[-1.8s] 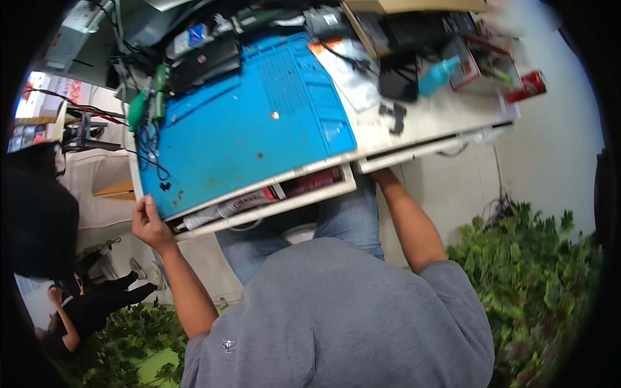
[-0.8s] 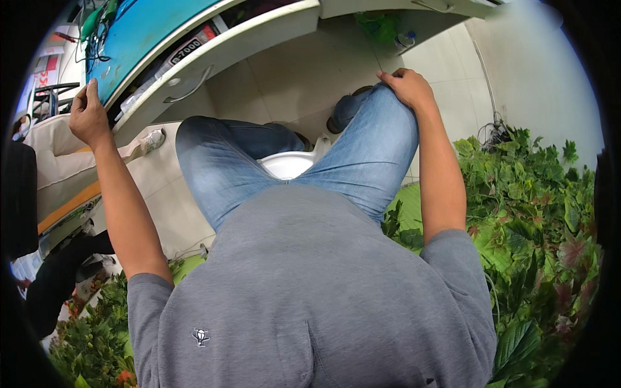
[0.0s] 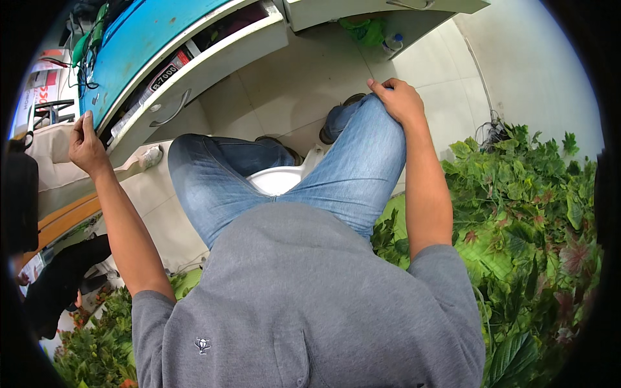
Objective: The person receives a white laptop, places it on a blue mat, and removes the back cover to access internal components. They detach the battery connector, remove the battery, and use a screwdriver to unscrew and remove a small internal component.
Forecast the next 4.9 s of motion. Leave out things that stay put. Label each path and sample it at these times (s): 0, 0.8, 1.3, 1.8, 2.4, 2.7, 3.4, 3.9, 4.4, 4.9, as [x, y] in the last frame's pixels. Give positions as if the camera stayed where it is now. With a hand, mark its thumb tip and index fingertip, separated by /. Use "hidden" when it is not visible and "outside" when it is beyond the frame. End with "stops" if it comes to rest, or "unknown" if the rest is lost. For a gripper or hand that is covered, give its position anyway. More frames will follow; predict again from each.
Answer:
left hand: [86, 113]/[87, 113] [91, 108]/[91, 109] [88, 113]/[89, 113] [84, 119]/[86, 120] [79, 124]/[79, 125] [77, 122]/[75, 125] [75, 130]/[73, 133] [79, 126]/[78, 131] [75, 135]/[75, 139] [63, 149]/[61, 150]
right hand: [369, 82]/[386, 91] [363, 85]/[374, 78] [363, 87]/[377, 83] [370, 91]/[384, 89] [326, 94]/[333, 88] [280, 106]/[278, 100] [227, 116]/[225, 115] [222, 108]/[221, 106] [324, 82]/[321, 82] [346, 96]/[349, 92]

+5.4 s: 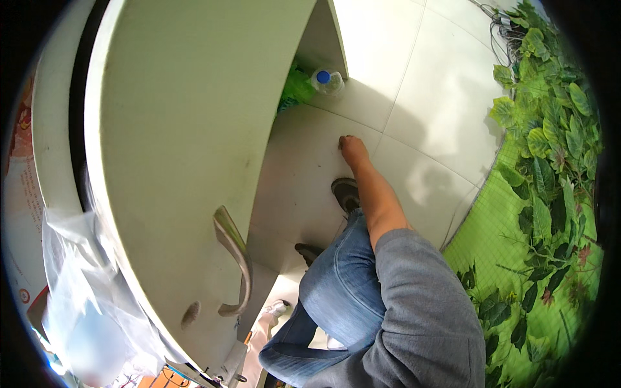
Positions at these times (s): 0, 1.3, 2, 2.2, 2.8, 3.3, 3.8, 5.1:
white laptop: outside outside outside outside outside outside outside [190, 375]
left hand: [195, 386]/[194, 384] [206, 379]/[214, 378] outside outside outside outside/[211, 379] [227, 383]/[222, 374] [222, 384]/[230, 372]
right hand: [342, 144]/[342, 144] [149, 367]/[144, 372] outside/[170, 382] outside/[182, 384] outside/[149, 385] [137, 383]/[140, 364] [138, 347]/[149, 335] [203, 385]/[187, 365]

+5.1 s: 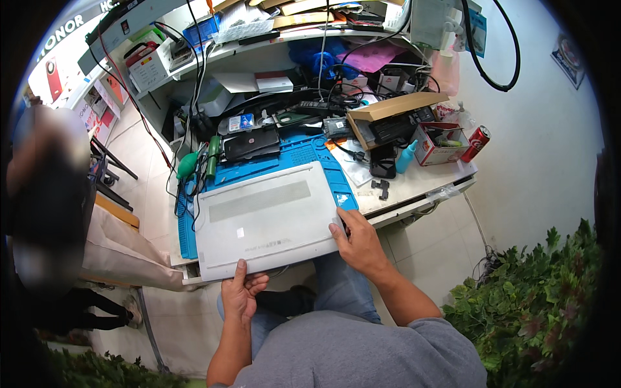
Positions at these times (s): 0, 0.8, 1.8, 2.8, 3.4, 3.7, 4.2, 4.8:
left hand: [239, 259]/[250, 262] [244, 337]/[248, 339] [232, 303]/[232, 299] [226, 326]/[230, 312] [264, 198]/[252, 185] [299, 182]/[291, 173] [311, 178]/[309, 166] [311, 171]/[308, 164]
right hand: [334, 226]/[340, 211] [359, 305]/[352, 314] [325, 267]/[330, 251] [362, 258]/[360, 258] [299, 170]/[307, 169] [301, 160]/[307, 162] [309, 148]/[317, 156] [306, 142]/[317, 154]

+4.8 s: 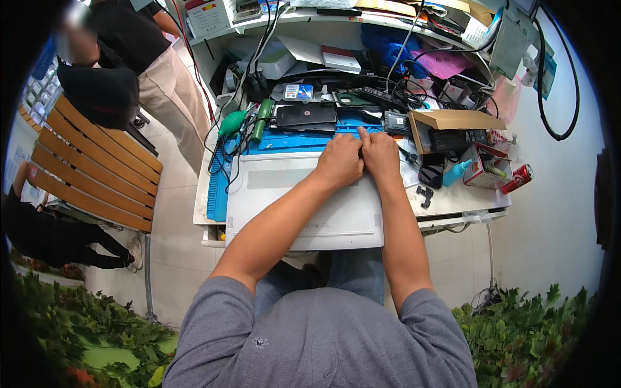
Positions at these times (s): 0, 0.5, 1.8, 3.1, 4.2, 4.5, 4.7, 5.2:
white laptop: [305, 202] [304, 203] [306, 200] [300, 196] [295, 191] stops
left hand: [359, 160]/[358, 152] [361, 160]/[358, 152] [372, 163]/[367, 151] [370, 151]/[363, 141] [356, 148]/[349, 142] [352, 148]/[345, 144] [356, 147]/[350, 142] [367, 145]/[357, 135]
right hand: [360, 129]/[367, 143] [355, 125]/[366, 145] [374, 142]/[378, 147] [341, 251]/[379, 214] [334, 244]/[377, 211] [330, 247]/[374, 210] [335, 245]/[379, 212] [335, 244]/[379, 212]

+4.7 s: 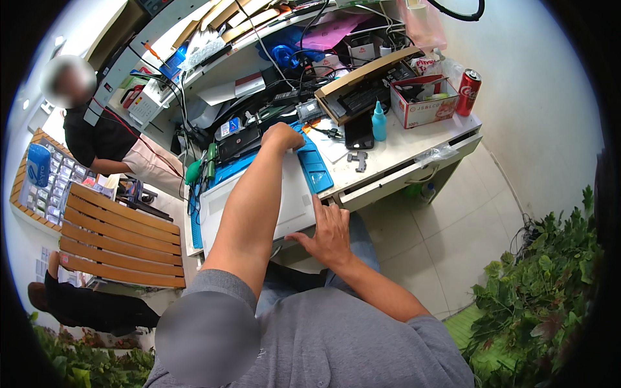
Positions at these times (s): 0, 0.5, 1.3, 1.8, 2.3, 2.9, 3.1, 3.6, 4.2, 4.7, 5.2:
white laptop: [258, 205] [256, 207] [262, 204] [265, 211] [267, 220] [270, 215] [269, 214] [268, 214] [269, 212] [266, 217] [272, 218]
left hand: [292, 148]/[289, 146] [299, 142]/[291, 137] [292, 150]/[297, 145] [304, 153]/[299, 145] [301, 160]/[300, 153] [296, 161]/[298, 151] [295, 163]/[298, 152] [293, 164]/[296, 155] [293, 163]/[296, 154] [300, 164]/[304, 154] [297, 163]/[303, 151]
right hand: [289, 238]/[318, 195] [290, 237]/[317, 195] [306, 159]/[305, 152] [315, 286]/[321, 286] [308, 284]/[312, 280] [313, 152]/[311, 151] [308, 150]/[305, 151] [306, 148]/[306, 153] [304, 146]/[306, 152] [301, 142]/[307, 149] [308, 141]/[312, 146]

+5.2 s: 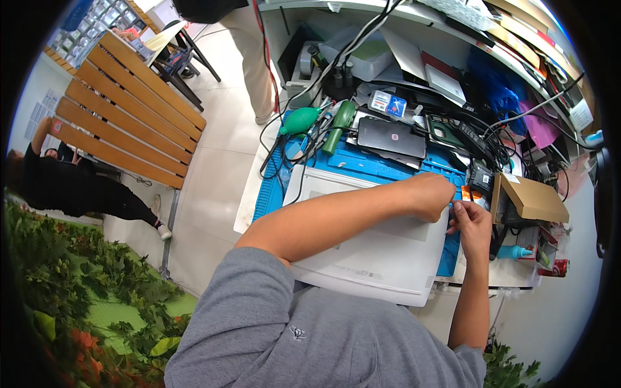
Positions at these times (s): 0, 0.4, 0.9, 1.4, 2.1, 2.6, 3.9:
small blue tool: hidden hidden hidden [267, 128] [273, 206] [275, 188] [265, 248]
left hand: [432, 214]/[442, 203] [288, 141]/[295, 132] [287, 156]/[295, 139] [266, 130]/[266, 122] [284, 209]/[280, 196] [280, 189]/[281, 185] [272, 252]/[273, 248]
right hand: [457, 203]/[451, 204] [456, 260]/[453, 257] [435, 278]/[436, 272] [425, 270]/[437, 255] [434, 266]/[442, 250] [332, 189]/[327, 174] [311, 169]/[308, 158]

